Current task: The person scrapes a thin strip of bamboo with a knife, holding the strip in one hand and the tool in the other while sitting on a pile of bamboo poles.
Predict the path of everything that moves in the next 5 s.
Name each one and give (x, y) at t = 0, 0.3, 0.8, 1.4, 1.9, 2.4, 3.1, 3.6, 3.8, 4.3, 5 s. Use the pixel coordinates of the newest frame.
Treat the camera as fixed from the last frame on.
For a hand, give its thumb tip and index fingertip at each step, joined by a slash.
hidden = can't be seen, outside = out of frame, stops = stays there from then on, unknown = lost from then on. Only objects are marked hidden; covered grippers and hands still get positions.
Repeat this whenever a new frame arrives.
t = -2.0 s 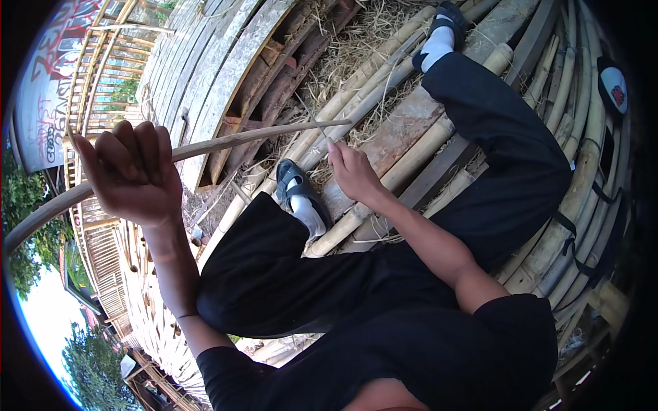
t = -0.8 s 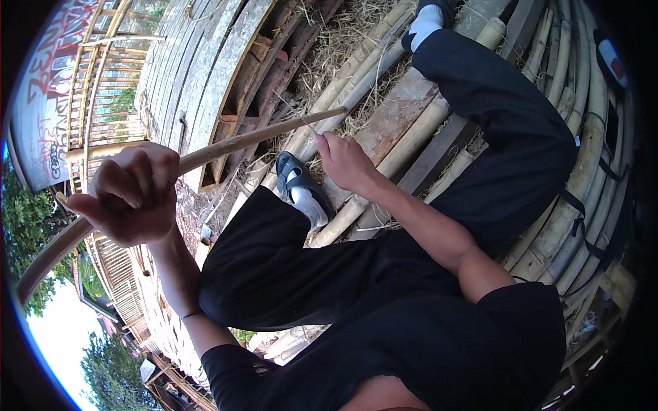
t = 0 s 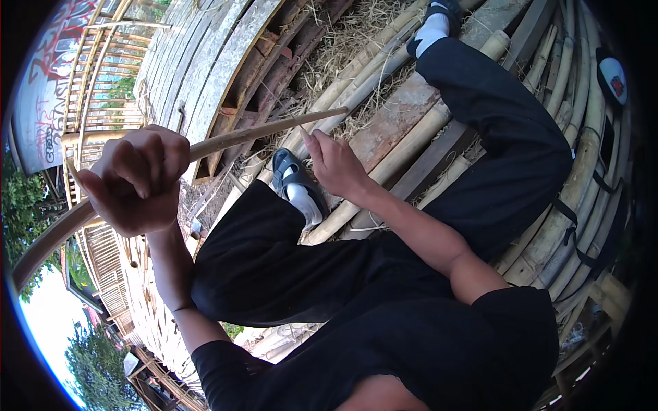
long thin bamboo strip: (200, 149) (199, 145) (202, 152) (205, 153) (188, 144) (160, 151) (197, 132) (174, 119) (153, 160) (156, 157) (154, 132)
knife with dark handle: (299, 126) (324, 114) (310, 121) (355, 122) (310, 103) (302, 111) (273, 122) (285, 108) (279, 112) (268, 129) (261, 106)
left hand: (70, 177)/(136, 190) (73, 170)/(136, 188) (79, 174)/(137, 192) (84, 180)/(141, 197) (73, 164)/(124, 174) (52, 174)/(101, 179) (77, 147)/(139, 169) (96, 108)/(127, 79) (29, 243)/(72, 198) (40, 268)/(86, 208) (22, 218)/(85, 162)
right hand: (311, 135)/(318, 145) (331, 127)/(336, 138) (313, 136)/(320, 142) (349, 128)/(354, 140) (318, 118)/(323, 125) (308, 124)/(313, 137) (286, 138)/(294, 157) (297, 124)/(302, 143) (291, 130)/(296, 148) (281, 149)/(290, 157) (278, 133)/(289, 143)

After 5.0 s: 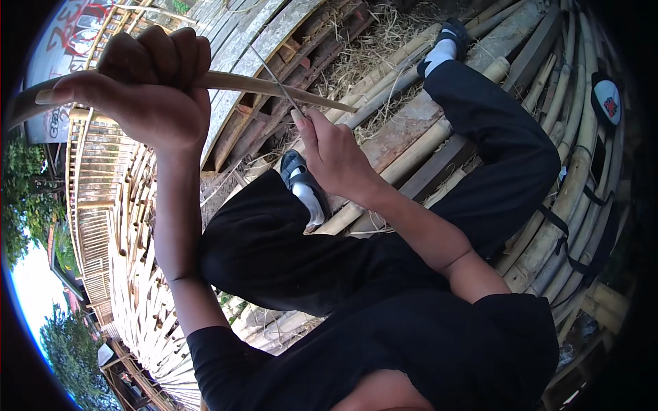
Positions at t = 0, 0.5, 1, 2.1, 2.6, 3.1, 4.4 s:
long thin bamboo strip: (218, 80) (201, 61) (203, 69) (212, 60) (208, 65) (204, 63) (198, 90)
knife with dark handle: (290, 99) (289, 83) (278, 80) (306, 84) (289, 78) (301, 85) (258, 99)
left hand: (56, 111)/(139, 90) (73, 35)/(148, 46) (76, 38)/(152, 50) (80, 28)/(149, 35) (75, 53)/(142, 58) (78, 55)/(139, 59) (78, 80)/(129, 96)
right hand: (303, 123)/(310, 136) (294, 105)/(303, 119) (285, 103)/(297, 115) (304, 101)/(310, 120) (298, 94)/(307, 115) (310, 104)/(317, 113) (270, 120)/(285, 129)

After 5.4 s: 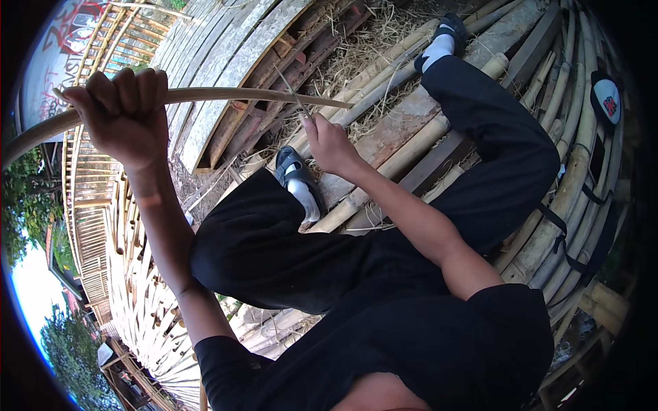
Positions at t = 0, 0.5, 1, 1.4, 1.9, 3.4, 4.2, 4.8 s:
long thin bamboo strip: (185, 95) (187, 102) (189, 102) (189, 104) (191, 100) (189, 107) (192, 107) (184, 112)
knife with dark handle: (299, 103) (285, 114) (279, 113) (286, 112) (337, 117) (323, 112) (353, 123) (318, 106)
left hand: (65, 95)/(109, 116) (61, 107)/(108, 123) (58, 109)/(106, 130) (60, 109)/(107, 133) (59, 111)/(106, 134) (56, 123)/(104, 140) (56, 123)/(109, 139) (56, 127)/(104, 145)
right hand: (305, 121)/(314, 127) (293, 130)/(305, 136) (288, 130)/(300, 137) (292, 130)/(303, 137) (333, 128)/(341, 136) (331, 127)/(336, 131) (348, 135)/(355, 137) (322, 121)/(325, 124)

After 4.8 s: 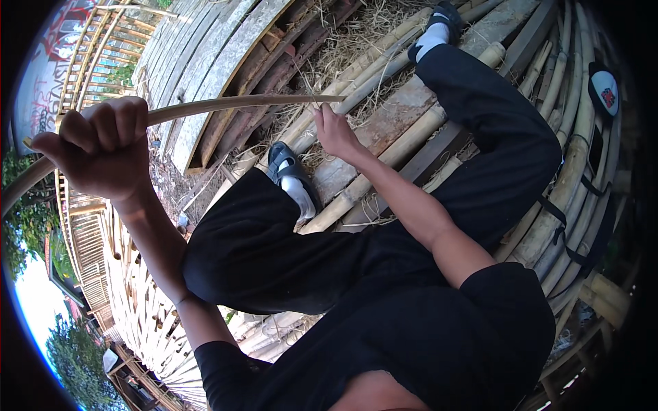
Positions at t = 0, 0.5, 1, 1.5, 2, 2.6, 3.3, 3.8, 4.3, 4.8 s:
long thin bamboo strip: (169, 113) (170, 107) (168, 102) (164, 107) (168, 105) (169, 104) (173, 105) (163, 111) (163, 109) (141, 130)
knife with dark handle: (313, 98) (320, 109) (327, 110) (312, 104) (310, 104) (333, 107) (342, 105) (307, 103) (341, 106) (325, 107)
left hand: (37, 143)/(86, 155) (40, 126)/(85, 137) (41, 116)/(87, 128) (44, 124)/(85, 131) (46, 117)/(85, 128) (49, 116)/(89, 130) (50, 112)/(88, 127) (52, 120)/(86, 130) (53, 115)/(87, 126) (34, 161)/(65, 165)
right hand: (317, 113)/(320, 116) (319, 117)/(327, 120) (322, 115)/(331, 120) (316, 118)/(321, 126) (313, 115)/(318, 123) (325, 113)/(331, 123) (335, 112)/(338, 121) (318, 112)/(323, 120) (335, 113)/(336, 123) (326, 116)/(328, 125)

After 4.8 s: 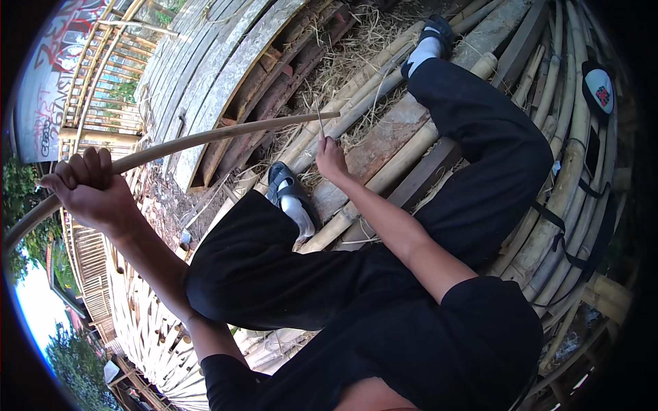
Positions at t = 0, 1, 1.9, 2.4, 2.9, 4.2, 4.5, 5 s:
long thin bamboo strip: (144, 156) (97, 223) (199, 99) (239, 65) (240, 60) (143, 170) (166, 167) (152, 170)
knife with dark handle: (321, 127) (311, 96) (267, 48) (328, 22) (331, 21) (325, 50) (336, 63) (338, 80)
right hand: (322, 137)/(325, 145) (293, 111)/(306, 124) (283, 57)/(297, 46) (347, 35)/(362, 27) (350, 35)/(362, 28) (335, 67)/(353, 69) (346, 78)/(370, 86) (348, 92)/(369, 102)

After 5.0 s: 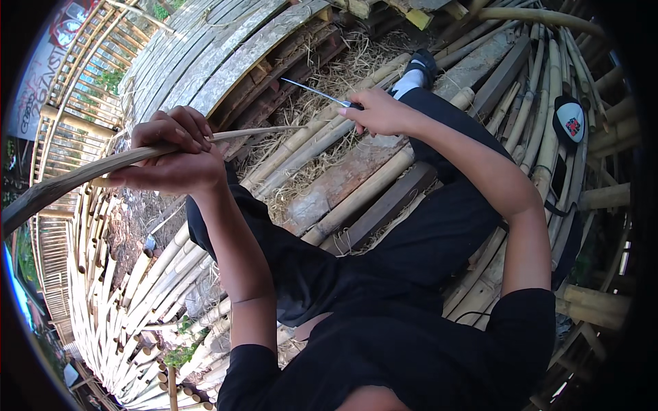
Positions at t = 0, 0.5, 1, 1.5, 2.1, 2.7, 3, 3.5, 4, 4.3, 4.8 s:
long thin bamboo strip: (154, 151) (140, 153) (162, 153) (151, 153) (148, 161) (147, 162) (152, 163) (126, 167) stops
knife with dark handle: (331, 99) (272, 128) (268, 136) (281, 140) (263, 147) (264, 140) (276, 138) (287, 142) (288, 139) (290, 140) (268, 150)
left hand: (108, 201)/(179, 136) (114, 201)/(183, 137) (110, 205)/(183, 140) (103, 206)/(172, 145) (104, 212)/(173, 145) (107, 218)/(175, 147) (108, 216)/(176, 152) (112, 151)/(168, 151) (115, 161)/(170, 151) (118, 164)/(175, 152) (115, 156)/(170, 153)
right hand: (340, 111)/(357, 122) (290, 138)/(297, 154) (284, 151)/(289, 167) (290, 149)/(293, 163) (281, 160)/(285, 173) (283, 154)/(286, 167) (289, 148)/(295, 163) (289, 157)/(290, 167) (291, 151)/(294, 163) (293, 152)/(296, 163) (285, 161)/(288, 166)

